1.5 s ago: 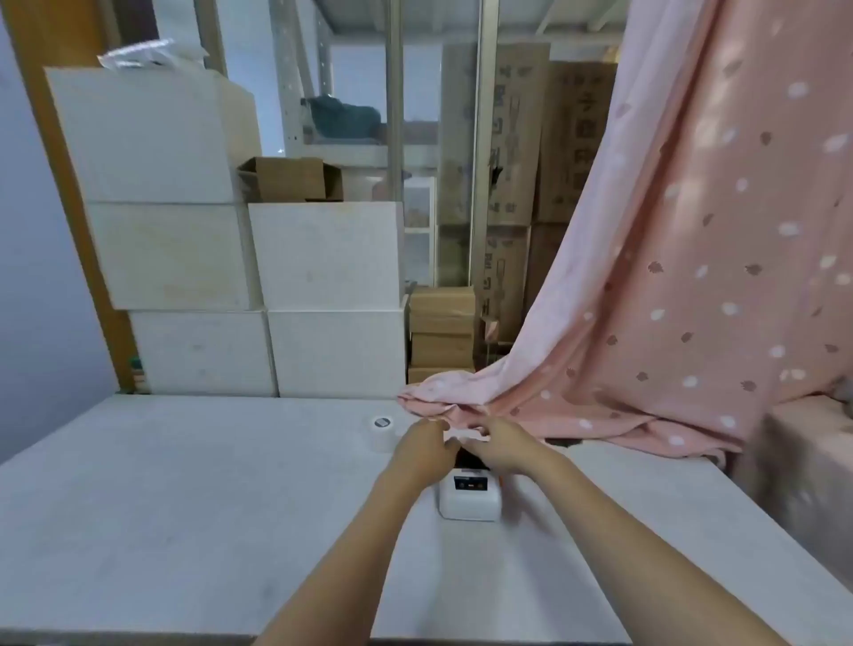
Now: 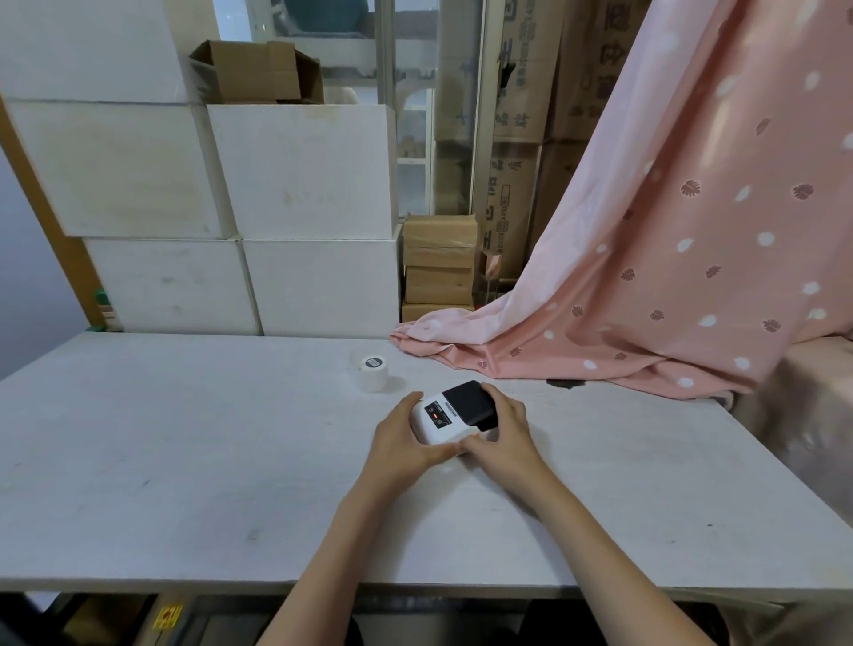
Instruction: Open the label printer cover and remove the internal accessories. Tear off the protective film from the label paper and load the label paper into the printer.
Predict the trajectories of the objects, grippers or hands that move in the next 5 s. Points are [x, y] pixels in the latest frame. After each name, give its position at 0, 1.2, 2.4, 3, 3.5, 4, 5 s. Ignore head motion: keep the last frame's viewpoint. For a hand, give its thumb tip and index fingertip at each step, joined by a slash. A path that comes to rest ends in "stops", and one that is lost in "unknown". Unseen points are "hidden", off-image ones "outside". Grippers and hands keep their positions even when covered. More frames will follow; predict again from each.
white label printer with black lid: [454, 414] [472, 426] [495, 447] [493, 445] [491, 442] [491, 442] [471, 435]
small white roll core tube: hidden [477, 421] [480, 422] [476, 420] [557, 417] [561, 422] [568, 431]
left hand: [466, 448]/[435, 408] [467, 455]/[453, 414] [464, 449]/[472, 429] [466, 451]/[468, 434] [463, 447]/[464, 432] [462, 448]/[464, 430] [398, 400]/[399, 378]
right hand: [465, 442]/[481, 383] [505, 417]/[501, 379] [494, 412]/[477, 416] [488, 423]/[481, 423] [569, 429]/[572, 429] [529, 396]/[550, 388] [454, 397]/[490, 381]

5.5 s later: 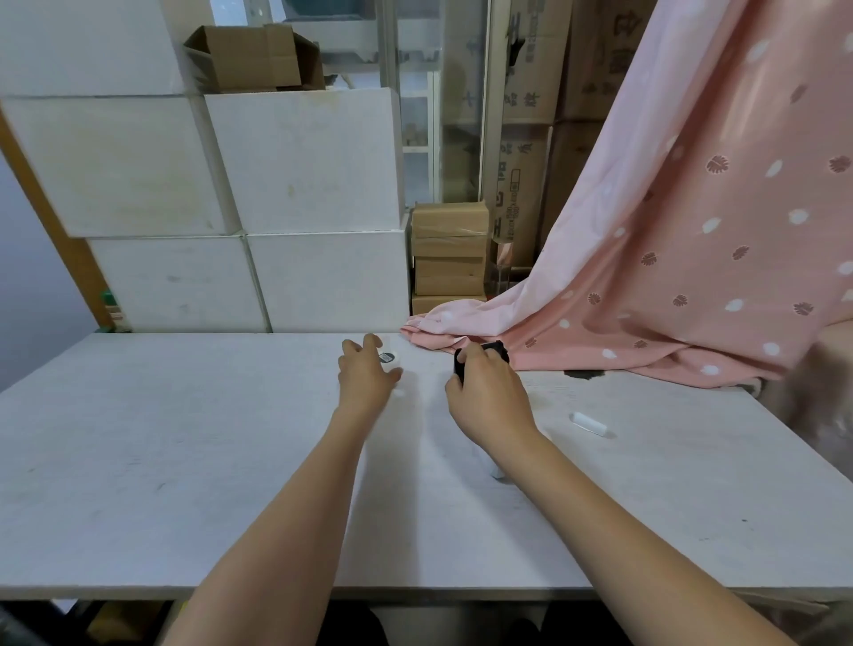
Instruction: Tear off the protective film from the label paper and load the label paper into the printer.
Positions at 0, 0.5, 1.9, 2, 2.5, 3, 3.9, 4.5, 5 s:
white label paper roll: [386, 364] [391, 359] [421, 357] [419, 357] [408, 361] [416, 361] [441, 361] [445, 369] [477, 369]
left hand: [399, 369]/[380, 348] [402, 368]/[384, 333] [432, 375]/[438, 327] [433, 377]/[439, 330] [421, 345]/[410, 353] [416, 340]/[417, 353] [442, 344]/[453, 348] [443, 356]/[459, 371] [436, 410]/[453, 384]
right hand: [464, 374]/[466, 362] [453, 367]/[448, 350] [427, 364]/[438, 373] [424, 361]/[429, 363] [417, 348]/[424, 318] [429, 359]/[436, 342] [463, 353]/[454, 334] [458, 369]/[450, 347] [492, 366]/[482, 341]

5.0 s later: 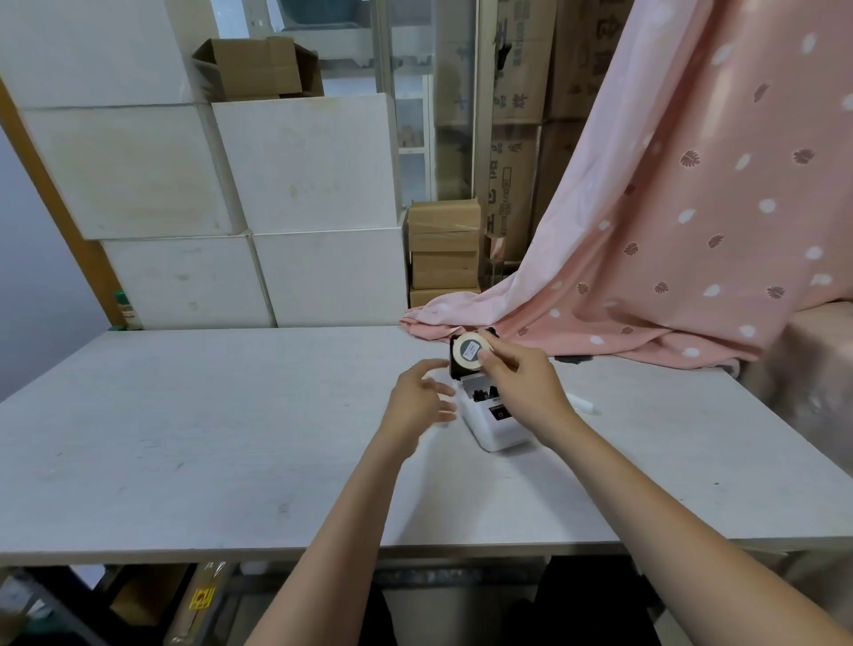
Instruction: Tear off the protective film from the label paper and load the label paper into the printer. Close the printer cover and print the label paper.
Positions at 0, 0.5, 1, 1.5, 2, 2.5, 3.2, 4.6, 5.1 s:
white label printer with black lid: [490, 409] [501, 412] [486, 406] [482, 406] [484, 406] [486, 403] [485, 398] [505, 402] [506, 399]
white label paper roll: [471, 350] [497, 367] [484, 383] [480, 392] [479, 390] [483, 385] [484, 386] [488, 388] hidden
left hand: [433, 391]/[450, 367] [485, 426]/[487, 393] [474, 418]/[478, 396] [469, 414]/[471, 390] [463, 413]/[462, 395] [469, 414]/[475, 368] [443, 391]/[430, 375] [475, 414]/[466, 357] [475, 425]/[490, 383]
right hand: [484, 349]/[475, 327] [507, 363]/[494, 348] [492, 377]/[478, 357] [479, 389]/[470, 373] [486, 383]/[478, 368] [490, 376]/[479, 356] [517, 383]/[520, 386] [570, 395]/[564, 393] [563, 387]/[556, 387]

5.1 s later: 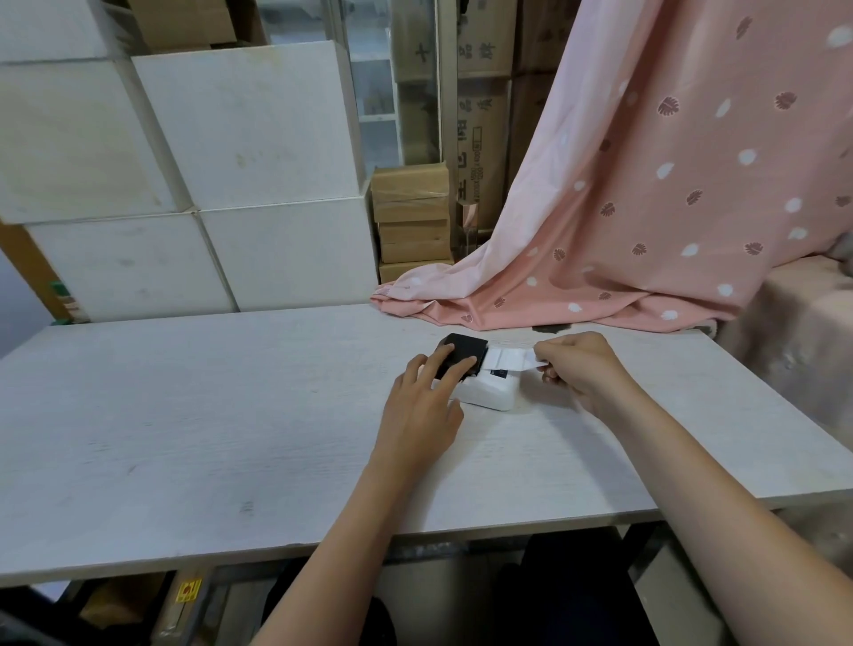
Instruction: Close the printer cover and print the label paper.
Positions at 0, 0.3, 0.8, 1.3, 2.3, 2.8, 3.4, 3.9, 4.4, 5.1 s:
white label printer with black lid: [478, 377] [479, 378] [479, 376] [461, 379] stops
left hand: [451, 404]/[464, 359] [453, 400]/[467, 362] [470, 398]/[468, 363] [442, 378]/[433, 345] [434, 373]/[429, 349] [427, 374]/[438, 343] stops
right hand: [540, 359]/[533, 360] [540, 352]/[530, 350] [536, 357]/[513, 344] [499, 369]/[487, 371] [465, 371]/[450, 342] [467, 374]/[450, 340] [469, 373]/[450, 339] [472, 374]/[452, 341] stops

